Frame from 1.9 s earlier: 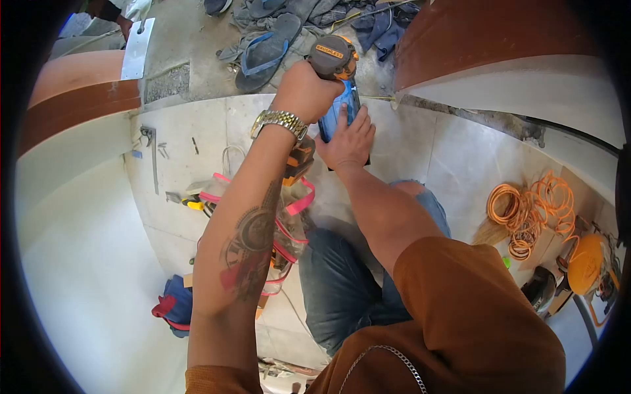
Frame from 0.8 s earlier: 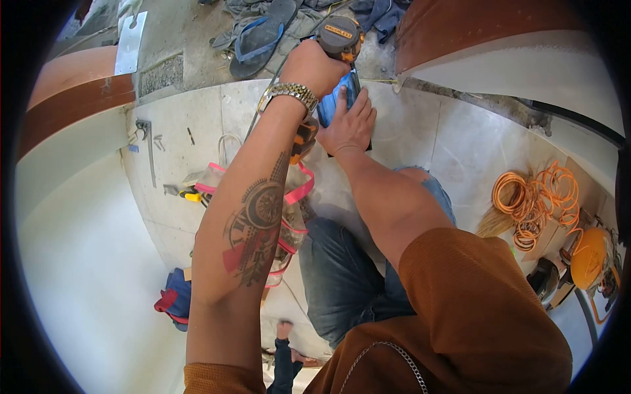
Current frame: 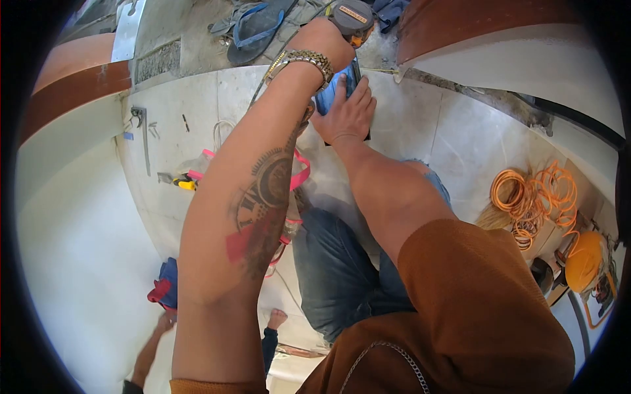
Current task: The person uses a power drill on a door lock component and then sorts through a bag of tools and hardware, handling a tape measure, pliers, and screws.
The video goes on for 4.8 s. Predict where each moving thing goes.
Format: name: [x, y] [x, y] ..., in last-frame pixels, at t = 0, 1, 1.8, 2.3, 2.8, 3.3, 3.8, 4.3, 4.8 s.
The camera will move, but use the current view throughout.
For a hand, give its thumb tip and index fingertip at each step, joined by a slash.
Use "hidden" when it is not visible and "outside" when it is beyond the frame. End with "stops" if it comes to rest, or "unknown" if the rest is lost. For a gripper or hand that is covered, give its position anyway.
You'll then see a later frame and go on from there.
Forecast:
orange and black cordless drill: [350, 25] hidden [323, 113] [320, 121] [317, 124] stops
left hand: [346, 51]/[334, 46] [359, 33]/[348, 34] [360, 26]/[351, 27] [350, 32]/[336, 38] [348, 30]/[338, 35] [348, 34]/[338, 41] [346, 36]/[335, 42] [347, 38]/[338, 47] [347, 36]/[337, 40]

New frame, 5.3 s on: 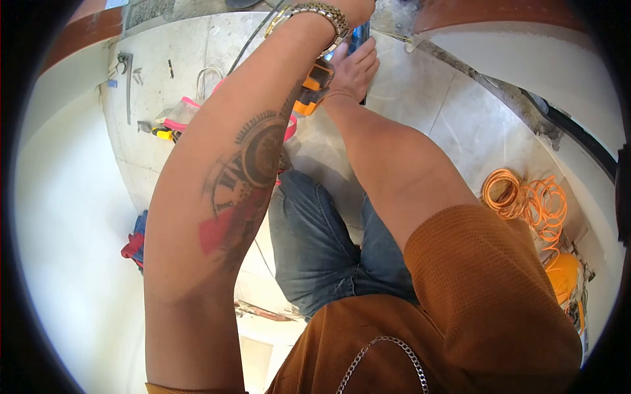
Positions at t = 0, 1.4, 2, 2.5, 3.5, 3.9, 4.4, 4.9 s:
orange and black cordless drill: [314, 86] [317, 86] [327, 97] [231, 210] [279, 268] stops
blue and black door closer box: [355, 43] [355, 43] [344, 36] [335, 30] [328, 40] [312, 38] [337, 36] [343, 34]
left hand: outside outside/[351, 5] [356, 18]/[346, 21] [243, 233]/[208, 193] [293, 274]/[286, 253] [292, 274]/[283, 251] stops
right hand: [339, 51]/[353, 30] [342, 52]/[350, 34] [329, 53]/[348, 40] [312, 63]/[352, 32] [357, 27]/[311, 30] [344, 51]/[315, 9] [318, 50]/[379, 41] [318, 43]/[376, 50]

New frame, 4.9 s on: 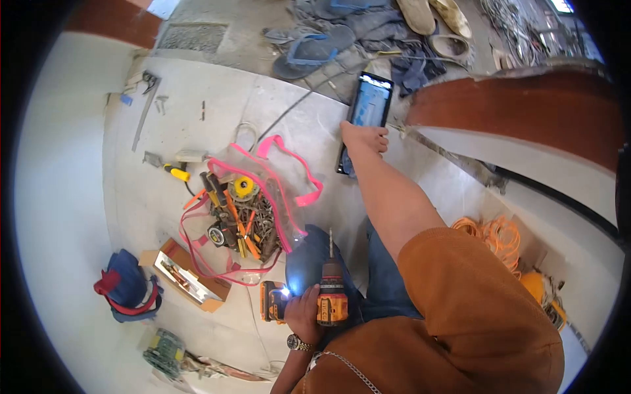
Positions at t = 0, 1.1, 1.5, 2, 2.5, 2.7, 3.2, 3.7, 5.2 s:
orange and black cordless drill: [314, 300] [320, 300] [321, 299] [303, 272] [354, 90] [363, 83] [330, 152] [329, 147] [332, 142]
left hand: [325, 305]/[317, 285] [334, 301]/[325, 282] [334, 300]/[325, 281] [316, 282]/[296, 262] [371, 105]/[358, 92] [370, 102]/[352, 86] [375, 94]/[362, 89] stops
right hand: [344, 126]/[383, 137] [347, 129]/[390, 126] [348, 132]/[386, 130] [347, 146]/[378, 122] [342, 143]/[368, 113] stops

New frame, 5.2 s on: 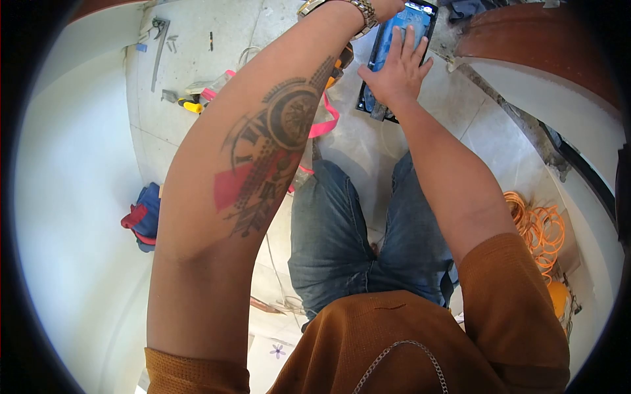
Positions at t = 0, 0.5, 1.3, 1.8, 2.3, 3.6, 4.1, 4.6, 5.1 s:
orange and black cordless drill: [341, 61] outside [405, 0] outside outside outside outside outside outside
left hand: outside outside/[378, 1] outside outside outside [381, 7]/[369, 9] [388, 0]/outside outside [381, 4]/[368, 5]

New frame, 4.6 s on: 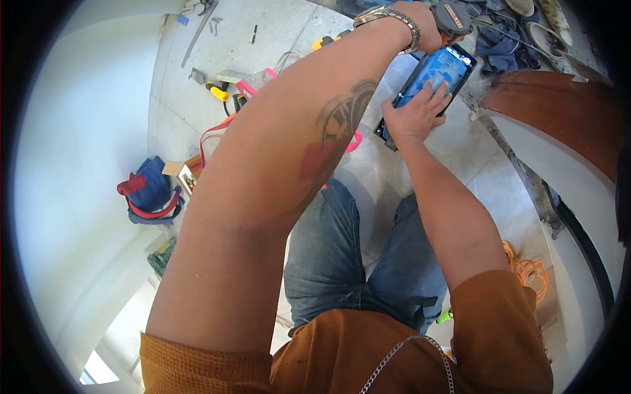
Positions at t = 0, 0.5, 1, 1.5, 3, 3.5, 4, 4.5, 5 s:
left hand: [436, 37]/[427, 33] [428, 45]/[415, 43] [431, 43]/[419, 36] [440, 35]/[430, 31] [441, 37]/[432, 33] [445, 35]/[435, 32] [442, 36]/[432, 31] [447, 40]/[436, 36] [443, 37]/[429, 31]

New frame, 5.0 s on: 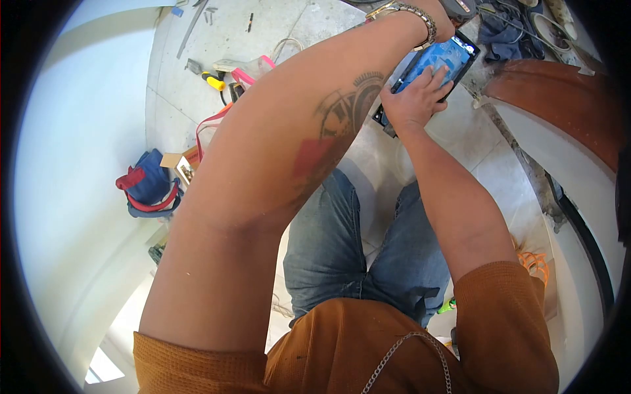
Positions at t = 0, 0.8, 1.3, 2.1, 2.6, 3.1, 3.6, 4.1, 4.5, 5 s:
orange and black cordless drill: [458, 8] [431, 25] [440, 20] [294, 134] [261, 217] [250, 208] [248, 218] [259, 181] [344, 73] [470, 39]
blue and black door closer box: [428, 81] [442, 71] [442, 69] [426, 82] [423, 88] stops
left hand: [445, 22]/[430, 16] [436, 42]/[418, 25] [438, 47]/[417, 23] [310, 160]/[300, 121] [270, 240]/[257, 211] [262, 232]/[243, 209] [263, 245]/[242, 218] [274, 211]/[261, 178] [376, 108]/[358, 71] [464, 61]/[456, 31]
right hand: [392, 86]/[433, 67] [410, 78]/[428, 66] [407, 76]/[427, 64] [392, 95]/[429, 76] [451, 11]/[465, 19] outside outside [430, 86]/[452, 76] [403, 104]/[437, 88] [391, 110]/[427, 89]

